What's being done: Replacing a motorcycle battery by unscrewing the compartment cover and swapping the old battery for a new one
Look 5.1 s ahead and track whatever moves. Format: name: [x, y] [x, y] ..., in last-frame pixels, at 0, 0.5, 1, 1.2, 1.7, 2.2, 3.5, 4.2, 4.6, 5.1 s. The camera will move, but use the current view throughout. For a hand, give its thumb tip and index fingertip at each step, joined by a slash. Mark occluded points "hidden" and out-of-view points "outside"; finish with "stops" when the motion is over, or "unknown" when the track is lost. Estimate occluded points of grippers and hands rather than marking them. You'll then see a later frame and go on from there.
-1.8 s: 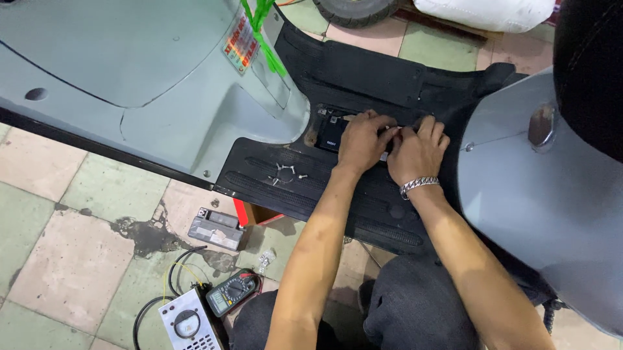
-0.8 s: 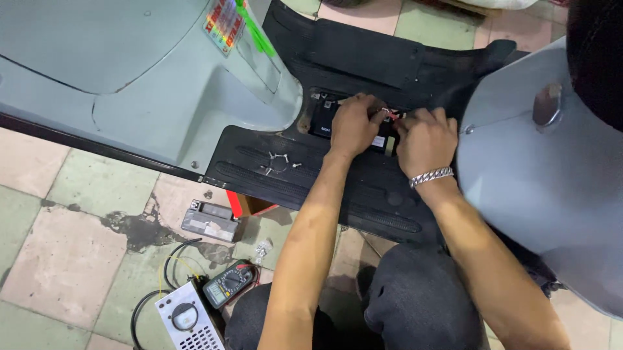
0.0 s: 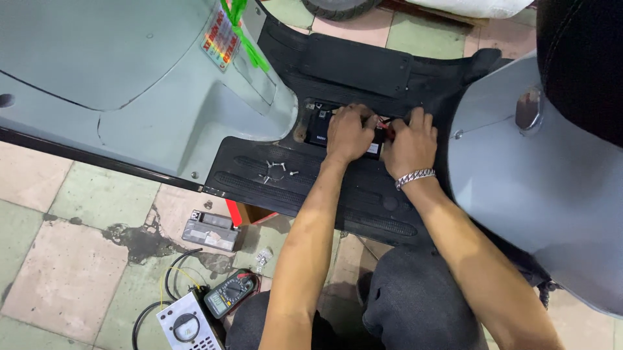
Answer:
old grey battery: [211, 231] [211, 231] [211, 231] [211, 231] [211, 231] [211, 231] [211, 231] [211, 231] [212, 226] [227, 228]
silver terminal bolt: [293, 173] [293, 173] [293, 173] [293, 173] [293, 173] hidden [311, 182] [343, 178] stops
left hand: [375, 115]/[373, 115] [378, 119]/[375, 119] [379, 121]/[379, 117] [381, 120]/[377, 116] [374, 131]/[375, 123] [317, 145]/[318, 141] [303, 188]/[310, 178] [193, 251]/[184, 247] [239, 242]/[185, 214] [258, 242]/[203, 217]
right hand: [391, 143]/[394, 131] [392, 144]/[391, 133] [391, 137]/[388, 130] [392, 133]/[386, 130] [390, 138]/[387, 131] [390, 134]/[384, 132] [388, 148]/[389, 141] [343, 320]/[315, 295] [307, 282]/[298, 268] [300, 299]/[290, 287]

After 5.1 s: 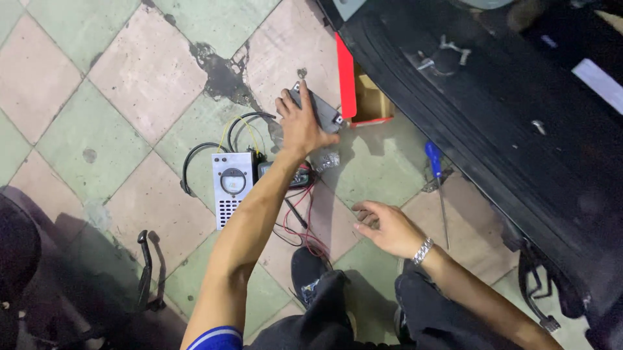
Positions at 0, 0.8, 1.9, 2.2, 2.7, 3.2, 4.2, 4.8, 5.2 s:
old grey battery: [317, 108] [373, 212] [375, 231] [370, 226] [380, 222] [273, 100] [282, 96] stops
small square nut: hidden hidden hidden hidden [354, 195] [354, 195] hidden outside outside
left hand: [341, 144]/[299, 81] [350, 179]/[350, 182] [365, 250]/[359, 225] [374, 240]/[355, 243] [379, 249]/[355, 239] [290, 120]/[258, 119] [431, 179]/[432, 177] outside outside
right hand: [359, 228]/[353, 210] [383, 239]/[395, 196] [386, 218]/[395, 199] [372, 214]/[377, 222] [384, 229]/[386, 229] [351, 206]/[354, 188] [538, 280]/[540, 267] outside outside

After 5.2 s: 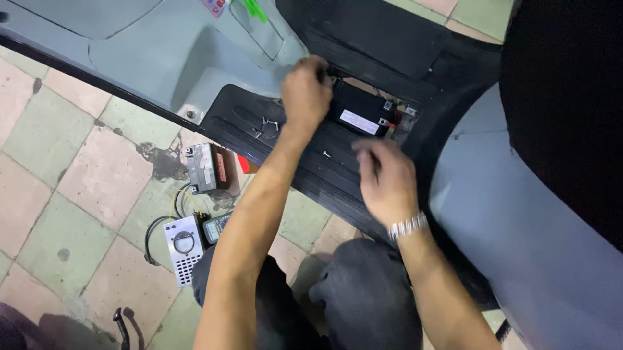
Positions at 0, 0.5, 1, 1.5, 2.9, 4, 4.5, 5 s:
small square nut: hidden [310, 114] [298, 113] [291, 109] hidden hidden hidden hidden
small square nut: [346, 155] [319, 104] hidden hidden hidden hidden hidden hidden
left hand: [323, 78]/[325, 66] [312, 117]/[315, 108] [303, 114]/[305, 113] [302, 111]/[305, 112] [327, 69]/[336, 75] [306, 86]/[312, 80] [309, 80]/[306, 66] [371, 91]/[375, 79]
right hand: [364, 154]/[355, 147] [324, 107]/[325, 104] [317, 103]/[328, 83] [325, 117]/[326, 79] [325, 116]/[352, 78] [321, 112]/[346, 81] [344, 68]/[355, 70] [372, 96]/[379, 89]

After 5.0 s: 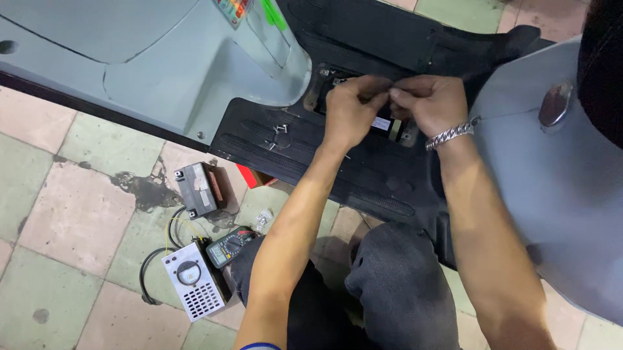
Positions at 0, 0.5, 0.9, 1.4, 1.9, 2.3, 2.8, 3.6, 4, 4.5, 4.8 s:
left hand: [389, 91]/[391, 79] [390, 110]/[350, 82] [371, 93]/[348, 81] [378, 113]/[349, 84] [403, 125]/[351, 86] [395, 124]/[350, 87] [392, 126]/[354, 86] [389, 127]/[357, 89] [388, 127]/[356, 86] [375, 113]/[351, 87] [255, 119]/[261, 112]
right hand: [385, 96]/[390, 88] [414, 104]/[412, 100] [408, 105]/[410, 98] [412, 101]/[410, 94] [413, 101]/[418, 96] [419, 91]/[416, 90] [404, 132]/[410, 113] [407, 118]/[410, 108] [407, 102]/[404, 97] [402, 111]/[399, 102] [371, 160]/[367, 151]

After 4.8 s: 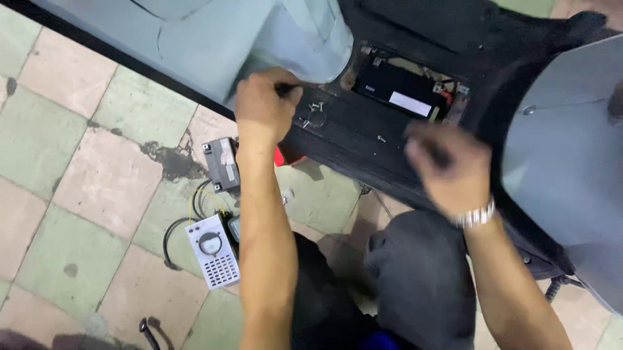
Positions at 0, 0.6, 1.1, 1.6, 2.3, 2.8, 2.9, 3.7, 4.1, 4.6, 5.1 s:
blue-handled screwdriver: [382, 204] [390, 229] [396, 244] [568, 120] [525, 34] [498, 24] [500, 22] [500, 31] [503, 31] [517, 12] [497, 7]
silver terminal bolt: [320, 105] [327, 102] [337, 104] [380, 116] [415, 110] [451, 89] [454, 89] hidden hidden hidden hidden
left hand: [295, 91]/[302, 84] [323, 107]/[322, 95] [332, 109]/[339, 97] [378, 121]/[382, 109] [408, 114]/[416, 102] [442, 93]/[451, 79] [442, 93]/[454, 78] [427, 96]/[457, 67] [429, 95]/[456, 75] [464, 74]/[469, 78] [466, 75]/[447, 81]
right hand: [414, 142]/[411, 132] [375, 208]/[386, 204] [423, 272]/[410, 255] [480, 164]/[478, 160] [482, 61]/[484, 66] [485, 51]/[487, 44] [481, 55]/[483, 48] [481, 57]/[484, 52] [481, 55]/[483, 50] [488, 36]/[491, 33] [492, 39]/[487, 16]

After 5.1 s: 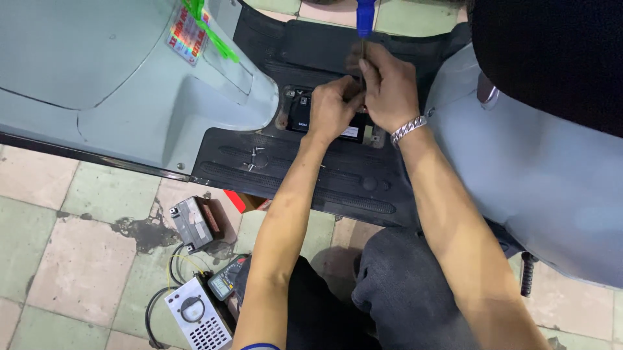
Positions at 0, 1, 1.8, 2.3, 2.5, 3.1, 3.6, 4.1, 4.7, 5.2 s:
blue-handled screwdriver: [364, 37] [380, 35] [383, 29] [374, 15] [374, 19] [375, 30] [375, 39] [381, 40] [357, 108] [341, 114]
left hand: [366, 92]/[353, 101] [369, 91]/[380, 73] [369, 84]/[360, 89] [396, 13]/outside unknown
right hand: [365, 61]/[354, 45] [368, 53]/[369, 47] [368, 46]/[376, 40] [373, 50]/[380, 65] [378, 65]/[382, 79] [378, 51]/[377, 58] [363, 49]/[358, 50] [359, 56]/[356, 59] [329, 93]/[325, 93] [315, 103]/[311, 100]

